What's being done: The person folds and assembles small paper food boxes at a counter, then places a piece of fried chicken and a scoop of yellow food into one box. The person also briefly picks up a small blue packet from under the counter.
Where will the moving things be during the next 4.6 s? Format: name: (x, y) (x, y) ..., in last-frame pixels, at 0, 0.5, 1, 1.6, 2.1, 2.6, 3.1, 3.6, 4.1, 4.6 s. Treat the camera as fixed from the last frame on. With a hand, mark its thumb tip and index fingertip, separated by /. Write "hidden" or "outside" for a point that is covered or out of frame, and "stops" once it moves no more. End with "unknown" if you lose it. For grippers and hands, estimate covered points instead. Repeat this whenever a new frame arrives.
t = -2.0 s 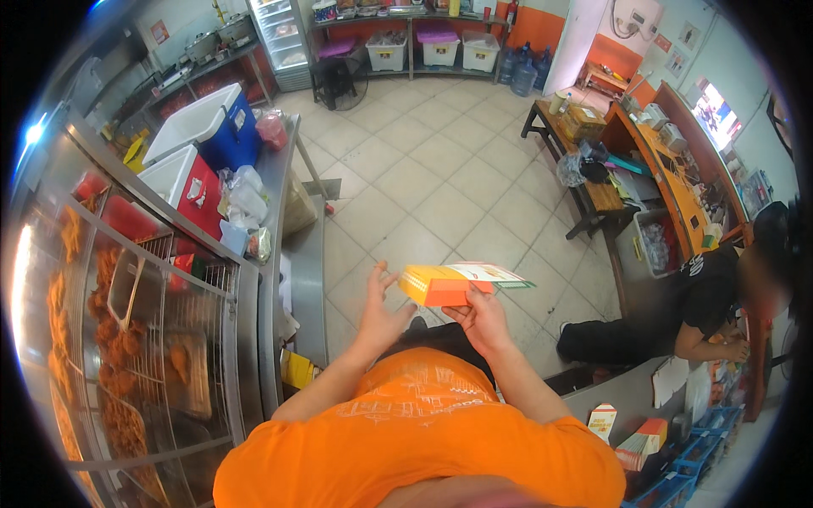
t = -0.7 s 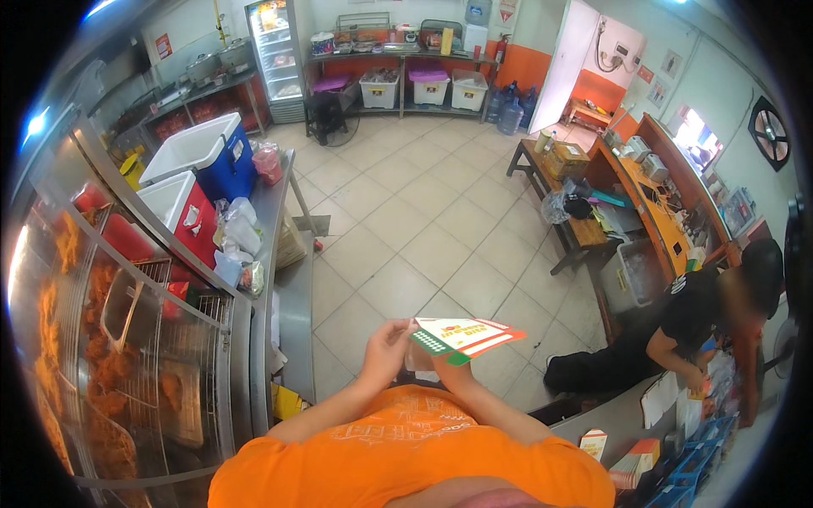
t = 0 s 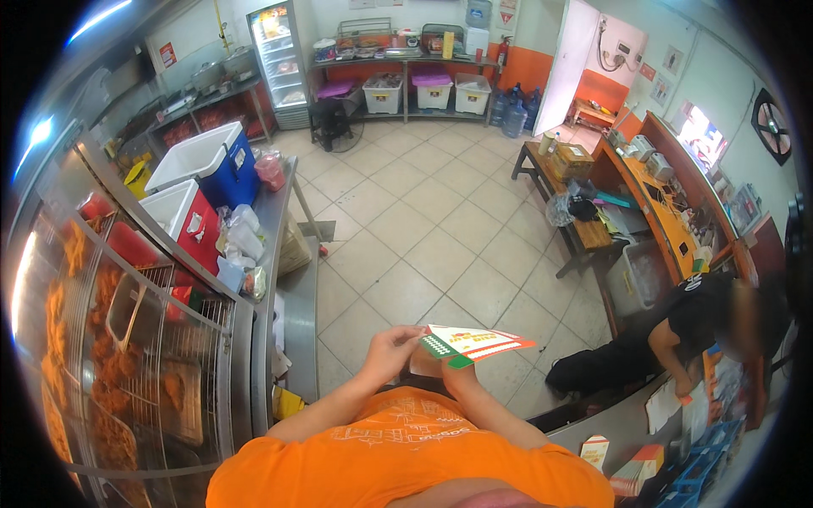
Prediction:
printed paper food box: (450, 348) (425, 361) (420, 342) (413, 344) (403, 335) (386, 337) (400, 344) (390, 345) (400, 339) (384, 349)
left hand: (419, 338)/(425, 332) (415, 346)/(412, 331) (396, 324)/(391, 327) (396, 330)/(389, 332) (416, 348)/(404, 337) (403, 335)/(399, 329) (417, 341)/(415, 336) (414, 343)/(410, 335) (421, 351)/(422, 338) (395, 343)/(418, 329)
right hand: (434, 337)/(433, 330) (425, 350)/(418, 338) (445, 340)/(447, 336) (441, 347)/(439, 344) (429, 354)/(431, 353) (425, 351)/(425, 349) (434, 336)/(429, 337) (421, 341)/(420, 343) (425, 357)/(427, 349) (425, 349)/(425, 336)

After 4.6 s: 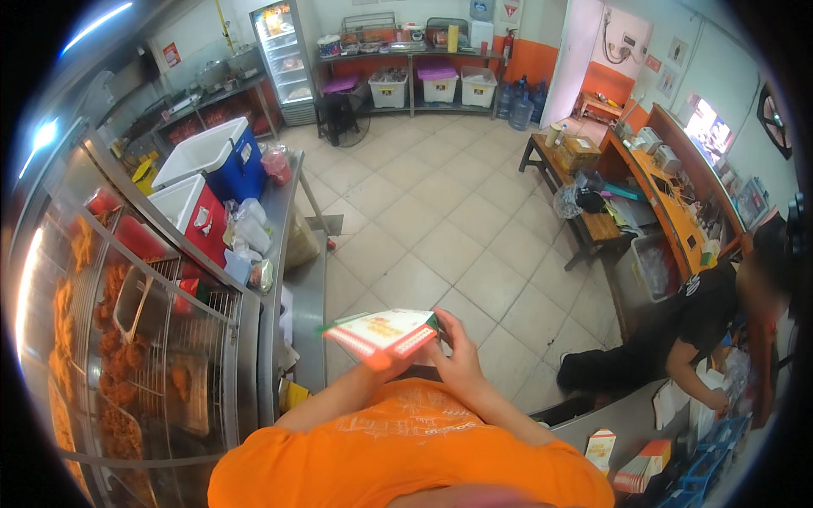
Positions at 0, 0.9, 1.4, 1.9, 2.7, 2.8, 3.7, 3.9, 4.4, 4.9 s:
printed paper food box: (389, 338) (426, 343) (420, 354) (425, 352) (436, 302) (428, 296) (446, 300) (449, 296) (433, 281) (428, 340)
left hand: (400, 331)/(423, 317) (415, 316)/(413, 308) (410, 318)/(414, 318) (413, 325)/(420, 320) (395, 306)/(395, 293) (395, 295)/(392, 284) (429, 300)/(431, 291) (433, 301)/(434, 291) (428, 303)/(425, 295) (393, 314)/(390, 305)
right hand: (430, 338)/(431, 325) (451, 332)/(457, 328) (433, 335)/(425, 317) (441, 316)/(444, 301) (424, 298)/(429, 287) (423, 295)/(424, 286) (445, 291)/(441, 280) (447, 292)/(441, 280) (445, 296)/(429, 285) (459, 317)/(461, 300)

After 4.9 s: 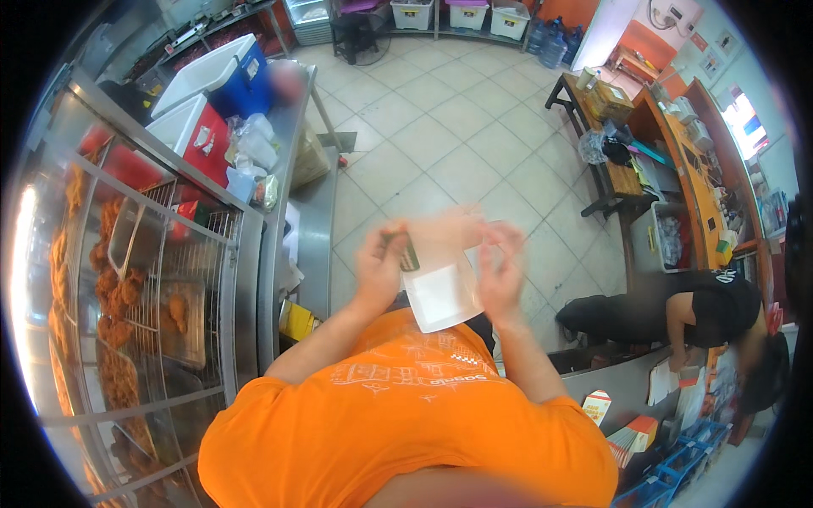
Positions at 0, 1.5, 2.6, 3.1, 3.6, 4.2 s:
printed paper food box: (441, 267) (436, 237) (420, 231) (410, 234) (415, 217) (445, 264)
left hand: (404, 234)/(401, 224) (432, 212)/(429, 196) (436, 232)/(434, 223) (435, 245)/(437, 236) (447, 240)/(445, 221) (414, 248)/(424, 233)
right hand: (478, 244)/(482, 226) (463, 263)/(457, 255) (452, 254)/(457, 250) (457, 256)/(458, 248) (452, 251)/(450, 228) (475, 243)/(469, 234)

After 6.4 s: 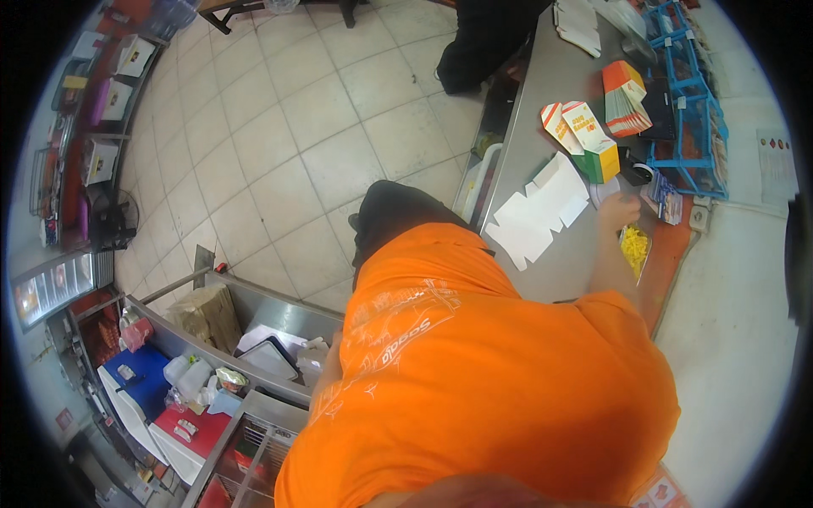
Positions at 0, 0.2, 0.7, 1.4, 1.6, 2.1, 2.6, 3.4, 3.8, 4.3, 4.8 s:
printed paper food box: (539, 211) (538, 206) (542, 212) (533, 208) (532, 205) (532, 207) (547, 207) (556, 223) (573, 221) (329, 229) (324, 263)
left hand: (349, 319)/(348, 317) (348, 318)/(347, 316) (332, 287)/(331, 285) (352, 308)/(352, 309) (344, 296)/(344, 296) (353, 305)/(350, 303) (353, 296)/(352, 296) (348, 289)/(348, 287) (345, 296)/(341, 296) (292, 227)/(274, 208) (291, 281)/(266, 277)
right hand: (617, 187)/(630, 192) (561, 203)/(586, 193) (552, 191)/(561, 160) (544, 185)/(549, 168) (545, 185)/(549, 169) (544, 186)/(548, 173) (560, 182)/(556, 172) (564, 200)/(564, 200) (577, 189)/(576, 185) (302, 204)/(308, 200) (300, 251)/(301, 243)

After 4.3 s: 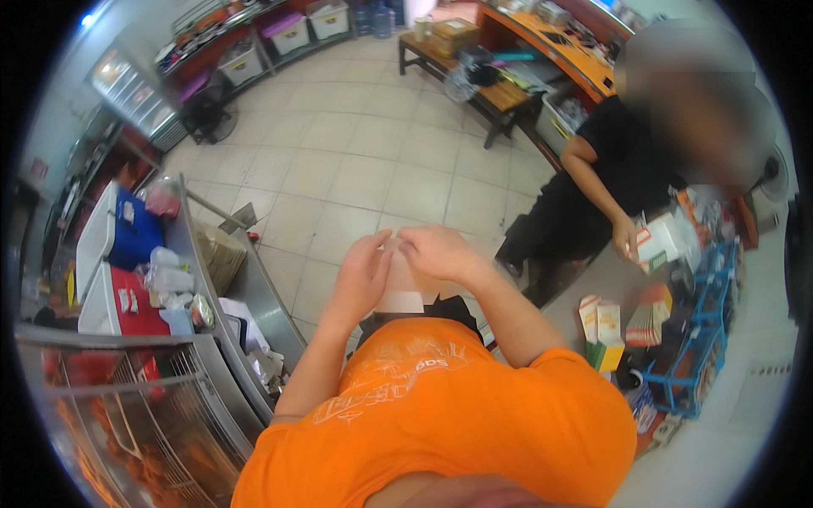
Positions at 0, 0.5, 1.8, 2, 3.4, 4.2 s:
printed paper food box: (398, 278) (373, 300) (326, 274) (321, 282) (351, 257) (361, 266)
left hand: (386, 254)/(385, 232) (349, 288)/(335, 269) (348, 271)/(340, 256) (346, 279)/(342, 259) (347, 289)/(338, 274) (331, 273)/(338, 267)
right hand: (405, 246)/(408, 247) (384, 272)/(385, 269) (362, 263)/(356, 256) (353, 284)/(350, 272) (357, 273)/(355, 243) (366, 267)/(363, 256)

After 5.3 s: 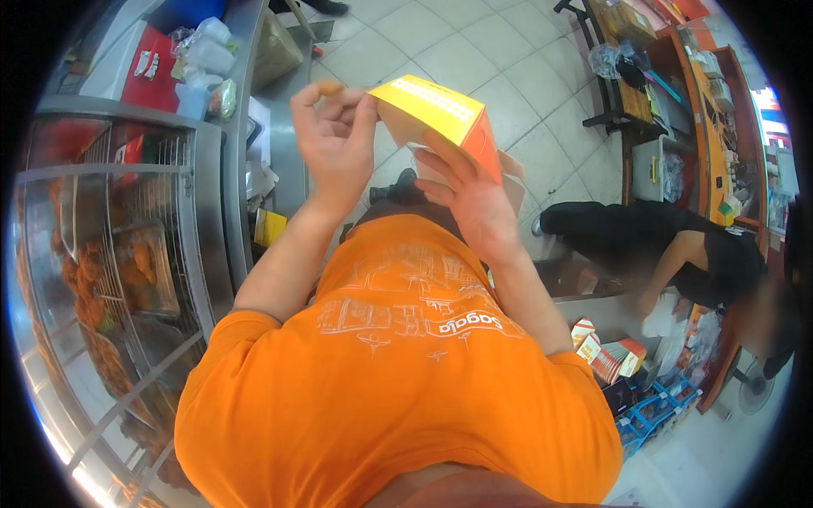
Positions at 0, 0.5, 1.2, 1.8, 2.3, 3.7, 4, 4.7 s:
printed paper food box: (445, 130) (498, 153) (483, 196) (474, 176) (488, 173) (420, 167) (419, 171) (405, 163)
left hand: (370, 103)/(343, 88) (437, 180)/(455, 143) (449, 214)/(452, 202) (445, 155)/(455, 152) (449, 165)/(457, 159) (400, 171)/(390, 175) (401, 170)/(390, 173) (422, 155)/(414, 152)
right hand: (475, 195)/(454, 125) (476, 171)/(464, 152) (484, 190)/(480, 188) (460, 157)/(461, 150) (463, 166)/(466, 153) (458, 194)/(455, 194) (452, 191)/(449, 188) (434, 182)/(438, 178)

